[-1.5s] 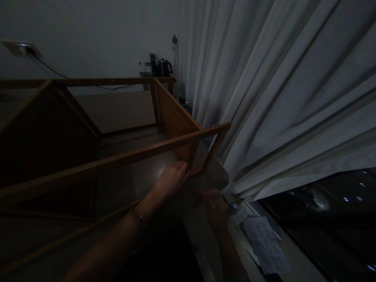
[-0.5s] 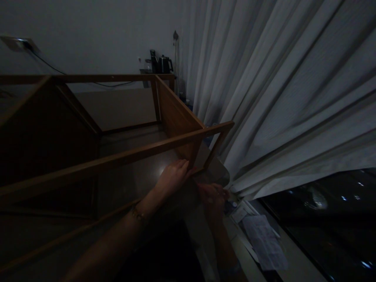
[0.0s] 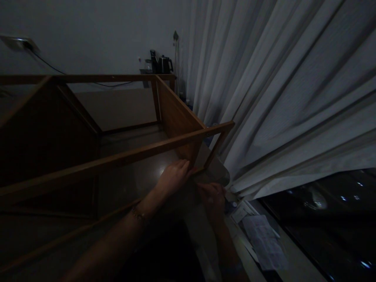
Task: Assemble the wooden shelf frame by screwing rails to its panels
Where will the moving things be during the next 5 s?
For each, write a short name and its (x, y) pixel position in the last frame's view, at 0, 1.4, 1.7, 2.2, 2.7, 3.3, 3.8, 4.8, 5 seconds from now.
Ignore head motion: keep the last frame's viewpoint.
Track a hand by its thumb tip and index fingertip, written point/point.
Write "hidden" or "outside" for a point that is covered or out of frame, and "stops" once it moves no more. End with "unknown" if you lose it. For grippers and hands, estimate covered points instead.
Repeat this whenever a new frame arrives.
right hand: (200, 189)/(198, 186) (197, 188)/(197, 189) (199, 190)/(195, 187) (200, 189)/(199, 189) (200, 194)/(199, 193) (199, 195)/(196, 194) (201, 199)/(196, 188) (195, 195)/(191, 192) (196, 195)/(194, 190)

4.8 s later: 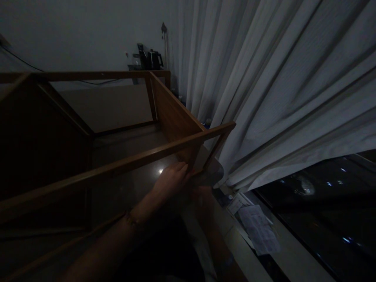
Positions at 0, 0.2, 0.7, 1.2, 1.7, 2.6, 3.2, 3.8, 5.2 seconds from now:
right hand: (195, 192)/(191, 190) (196, 193)/(194, 188) (200, 189)/(196, 184) (201, 188)/(200, 185) (197, 190)/(200, 192) (192, 193)/(189, 192) (202, 193)/(194, 185) (195, 192)/(188, 188) (198, 187)/(198, 194)

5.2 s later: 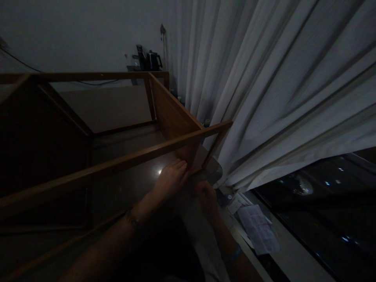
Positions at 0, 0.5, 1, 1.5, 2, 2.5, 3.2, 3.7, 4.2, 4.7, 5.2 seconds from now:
right hand: (197, 187)/(197, 193) (198, 186)/(197, 193) (198, 186)/(196, 192) (197, 185)/(198, 190) (201, 183)/(198, 193) (194, 188)/(199, 190) (197, 186)/(196, 193) (196, 184)/(196, 192) (198, 187)/(196, 194) (198, 188)/(196, 188) (197, 192)/(194, 184)

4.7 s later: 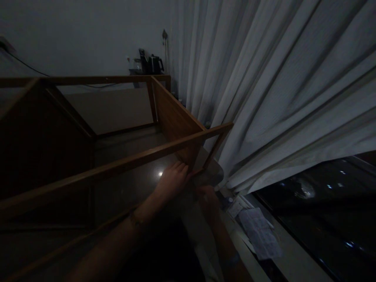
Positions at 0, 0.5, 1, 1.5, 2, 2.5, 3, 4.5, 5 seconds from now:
wooden shelf frame: (90, 156) (90, 157) (90, 156) (89, 156) (90, 156) (89, 156) (89, 156) (71, 160) (71, 160)
left hand: (192, 173)/(187, 173) (192, 173)/(187, 172) (191, 173)/(188, 172) (191, 173)/(188, 172) (191, 174)/(189, 173) (191, 173)/(188, 173) (189, 179)/(188, 174) (125, 249)/(137, 244) outside/(67, 279)
right hand: (199, 190)/(197, 190) (198, 194)/(194, 186) (196, 191)/(194, 184) (196, 189)/(198, 190) (202, 184)/(200, 194) (203, 184)/(200, 194) (205, 184)/(201, 194) unknown

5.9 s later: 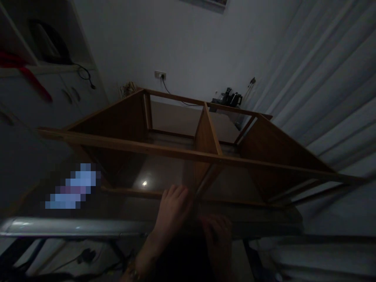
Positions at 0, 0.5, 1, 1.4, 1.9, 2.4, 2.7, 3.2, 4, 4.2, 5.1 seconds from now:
wooden shelf frame: (206, 153) (205, 153) (206, 153) (207, 153) (206, 153) (206, 154) (205, 154) (205, 156) (214, 155) stops
left hand: (190, 198)/(190, 197) (188, 202)/(189, 199) (189, 203)/(190, 199) (189, 202)/(189, 200) (188, 202)/(189, 199) (184, 198)/(186, 195) (183, 202)/(184, 200) (182, 204)/(183, 204) (229, 208)/(212, 134) (242, 201)/(238, 141) (241, 179)/(231, 164)
right hand: (204, 223)/(200, 220) (202, 217)/(199, 217) (198, 219)/(194, 220) (198, 219)/(196, 220) (197, 220)/(190, 218) (199, 219)/(196, 220) (198, 220)/(195, 221) (199, 225)/(195, 223) (202, 232)/(195, 226) (202, 234)/(193, 228) (201, 225)/(200, 235)

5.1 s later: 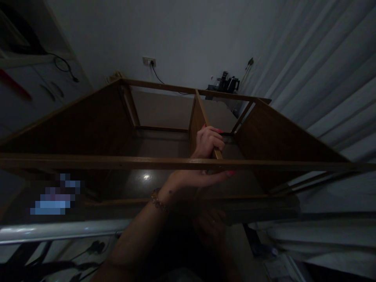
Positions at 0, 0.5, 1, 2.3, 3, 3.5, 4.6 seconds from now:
left hand: (234, 172)/(223, 157) (234, 172)/(223, 156) (235, 172)/(223, 156) (237, 172)/(222, 156) (236, 173)/(222, 157) (236, 172)/(222, 157) (216, 187)/(197, 176)
right hand: (197, 218)/(197, 226) (196, 223)/(192, 217) (194, 224)/(190, 221) (192, 221)/(185, 215) (199, 220)/(189, 214) (200, 219)/(191, 216) (196, 221)/(192, 218)

